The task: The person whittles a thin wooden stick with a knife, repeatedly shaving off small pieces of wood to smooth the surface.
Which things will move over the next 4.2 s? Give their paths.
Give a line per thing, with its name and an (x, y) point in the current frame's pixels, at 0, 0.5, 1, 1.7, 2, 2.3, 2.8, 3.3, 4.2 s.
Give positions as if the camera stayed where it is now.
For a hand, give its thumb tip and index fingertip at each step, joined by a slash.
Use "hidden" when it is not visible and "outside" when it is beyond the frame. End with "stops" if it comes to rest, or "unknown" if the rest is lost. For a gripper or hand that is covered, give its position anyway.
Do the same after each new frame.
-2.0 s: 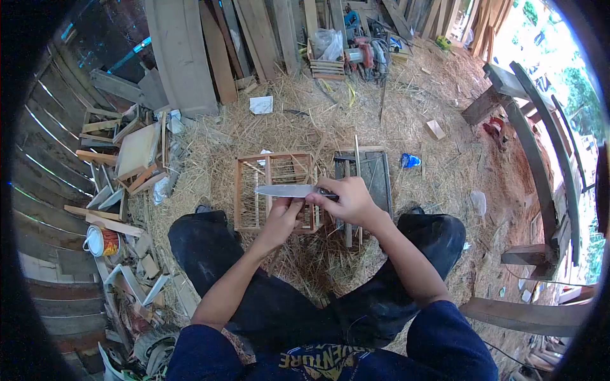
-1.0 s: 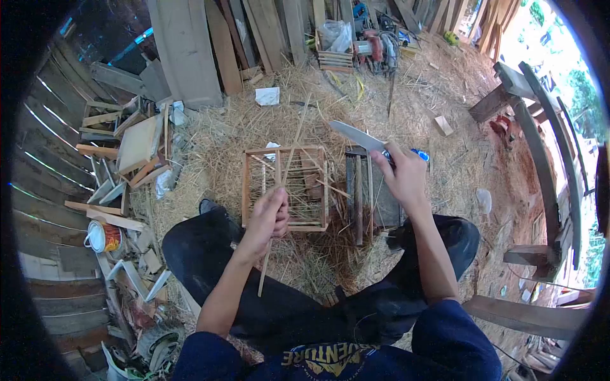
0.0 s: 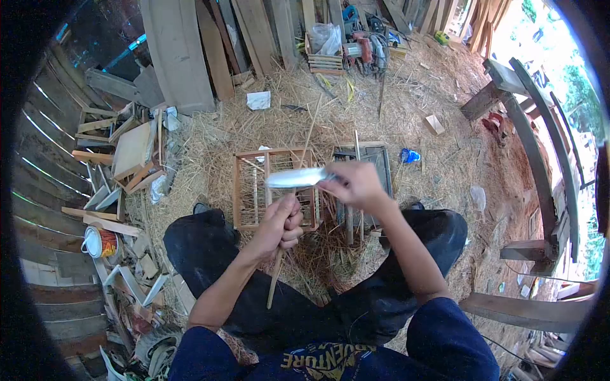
steel knife with dark handle: (306, 177) (358, 151) (290, 190) (299, 200) (380, 129) (376, 149) (301, 197) (337, 156) (346, 128)
long thin wooden stick: (295, 197) (276, 197) (296, 194) (307, 199) (318, 218) (295, 197) (307, 195) (303, 205) (298, 198)
left hand: (293, 195)/(292, 212) (272, 197)/(273, 215) (292, 198)/(292, 214) (305, 202)/(303, 218) (317, 215)/(313, 234) (290, 200)/(290, 220) (305, 200)/(303, 217) (302, 198)/(300, 220) (295, 188)/(295, 209)
right hand: (325, 179)/(331, 169) (367, 161)/(377, 161) (307, 196)/(318, 188) (314, 208)/(321, 194) (386, 144)/(391, 145) (384, 161)/(391, 161) (316, 206)/(322, 193) (347, 169)/(354, 163) (353, 143)/(360, 141)

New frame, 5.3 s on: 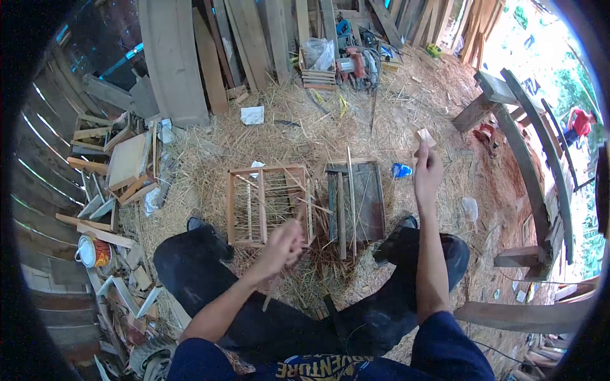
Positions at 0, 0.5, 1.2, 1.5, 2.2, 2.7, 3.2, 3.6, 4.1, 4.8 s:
steel knife with dark handle: (422, 139) (295, 208) (366, 164) (298, 221) (360, 156) (299, 202) (369, 151) (294, 207) (344, 165) (308, 201)
long thin wooden stick: (296, 224) (288, 220) (275, 211) (292, 227) (280, 209) (298, 208) (286, 219) (296, 220) (302, 222) (302, 216)
left hand: (296, 223)/(298, 238) (295, 213)/(294, 227) (274, 206)/(275, 225) (294, 220)/(300, 233) (278, 208)/(281, 227) (297, 209)/(303, 222) (288, 212)/(291, 228) (297, 212)/(299, 223) (302, 217)/(302, 233) (301, 209)/(303, 223)
right hand: (415, 146)/(411, 152) (310, 217)/(315, 206) (372, 177)/(377, 176) (313, 227)/(319, 217) (368, 170)/(373, 170) (312, 210)/(322, 199) (375, 163)/(383, 168) (307, 215)/(317, 210) (353, 177)/(361, 176) (320, 209)/(329, 203)

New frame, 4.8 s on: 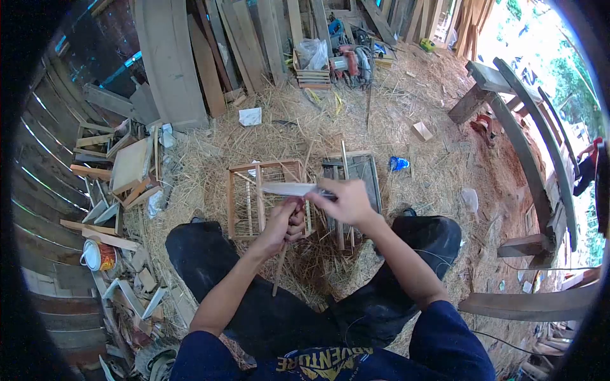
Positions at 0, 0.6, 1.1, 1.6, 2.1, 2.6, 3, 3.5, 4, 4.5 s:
steel knife with dark handle: (300, 190) (305, 177) (319, 162) (272, 201) (335, 148) (383, 131) (298, 195) (292, 209) (335, 147) (278, 205)
long thin wooden stick: (295, 205) (294, 209) (273, 209) (278, 201) (279, 203) (285, 211) (286, 209) (286, 220) (267, 214) (278, 219)
left hand: (295, 197)/(297, 211) (293, 209)/(294, 224) (271, 202)/(274, 220) (275, 201)/(279, 219) (278, 198)/(279, 217) (284, 210)/(280, 229) (294, 205)/(298, 217) (293, 210)/(300, 211) (271, 201)/(280, 210) (283, 208)/(289, 214)
right hand: (312, 196)/(321, 190) (316, 187)/(325, 180) (326, 173)/(336, 171) (284, 208)/(292, 196) (341, 157)/(353, 159) (386, 142)/(394, 149) (309, 204)/(319, 199) (304, 215)/(313, 202) (340, 157)/(345, 159) (293, 209)/(302, 196)

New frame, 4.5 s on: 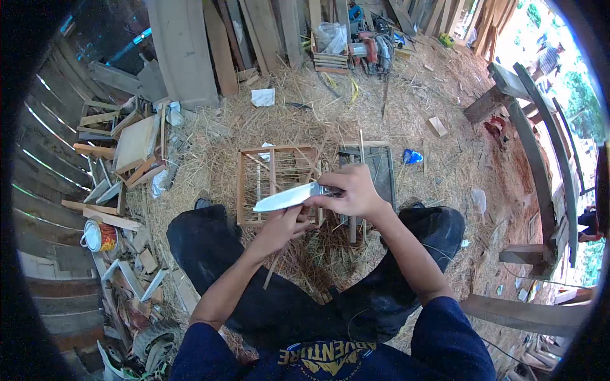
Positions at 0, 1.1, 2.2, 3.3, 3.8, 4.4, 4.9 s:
steel knife with dark handle: (297, 195) (317, 195) (357, 123) (378, 130) (309, 197) (313, 200) (352, 146)
long thin wooden stick: (295, 210) (306, 208) (300, 201) (290, 195) (303, 214) (299, 208) (306, 214)
left hand: (301, 198)/(307, 205) (309, 200)/(313, 207) (306, 206)/(305, 217) (290, 194)/(298, 201) (304, 203)/(310, 210) (299, 198)/(305, 209) (306, 207)/(309, 219)
right hand: (313, 201)/(324, 186) (331, 201)/(338, 187) (368, 139)/(370, 138) (389, 147)/(387, 147) (325, 201)/(327, 188) (332, 201)/(334, 195) (361, 165)/(370, 163)

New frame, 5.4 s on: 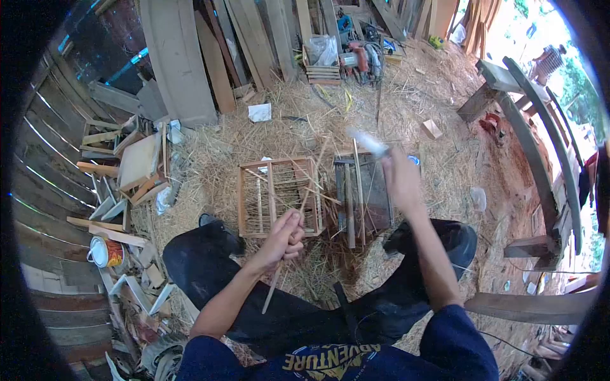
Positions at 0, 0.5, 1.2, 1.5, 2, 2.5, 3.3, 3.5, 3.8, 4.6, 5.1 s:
steel knife with dark handle: (374, 145) (301, 202) (323, 166) (298, 193) (303, 198) (402, 117) (397, 114) (332, 161) (298, 203) (307, 206) (338, 161)
long thin wooden stick: (298, 219) (295, 213) (286, 208) (288, 201) (291, 209) (285, 207) (283, 214) (274, 210) (285, 213) (305, 217) (294, 190)
left hand: (297, 213)/(301, 225) (295, 208)/(299, 213) (289, 204)/(297, 211) (294, 199)/(300, 205) (301, 208)/(301, 201) (288, 204)/(299, 210) (282, 209)/(285, 227) (272, 204)/(278, 220) (296, 209)/(302, 215) (311, 214)/(314, 210) (295, 199)/(306, 197)
right hand: (386, 163)/(388, 159) (322, 207)/(320, 196) (344, 180)/(344, 174) (320, 200)/(317, 189) (326, 202)/(324, 188) (411, 134)/(411, 133) (400, 137)/(403, 134) (354, 173)/(356, 168) (320, 208)/(322, 199) (326, 206)/(326, 193) (358, 176)/(358, 169)

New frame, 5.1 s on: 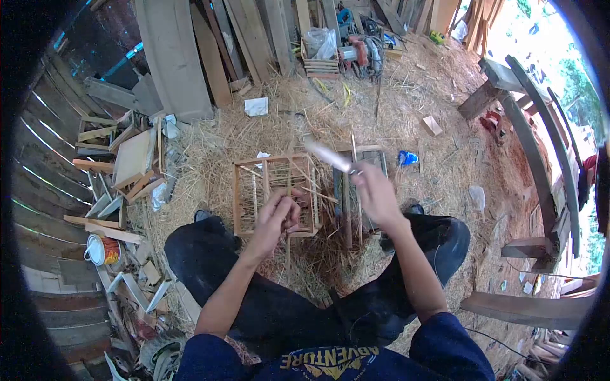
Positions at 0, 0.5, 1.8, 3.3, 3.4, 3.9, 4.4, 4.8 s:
steel knife with dark handle: (335, 160) (298, 192) (321, 187) (324, 181) (331, 169) (318, 190) (296, 205) (311, 202)
long thin wooden stick: (289, 190) (289, 203) (273, 195) (294, 193) (290, 191) (267, 190) (291, 213) (296, 214)
left hand: (290, 200)/(302, 198) (297, 201)/(304, 205) (269, 205)/(281, 203) (293, 200)/(301, 193) (291, 198)/(299, 193) (264, 210)/(274, 211) (290, 211)/(298, 222) (304, 211)/(306, 216)
right hand: (356, 176)/(356, 169) (319, 203)/(324, 190) (339, 195)/(340, 189) (336, 187)/(346, 177) (346, 181)/(353, 173) (334, 199)/(336, 192) (314, 214)/(313, 202) (330, 207)/(335, 196)

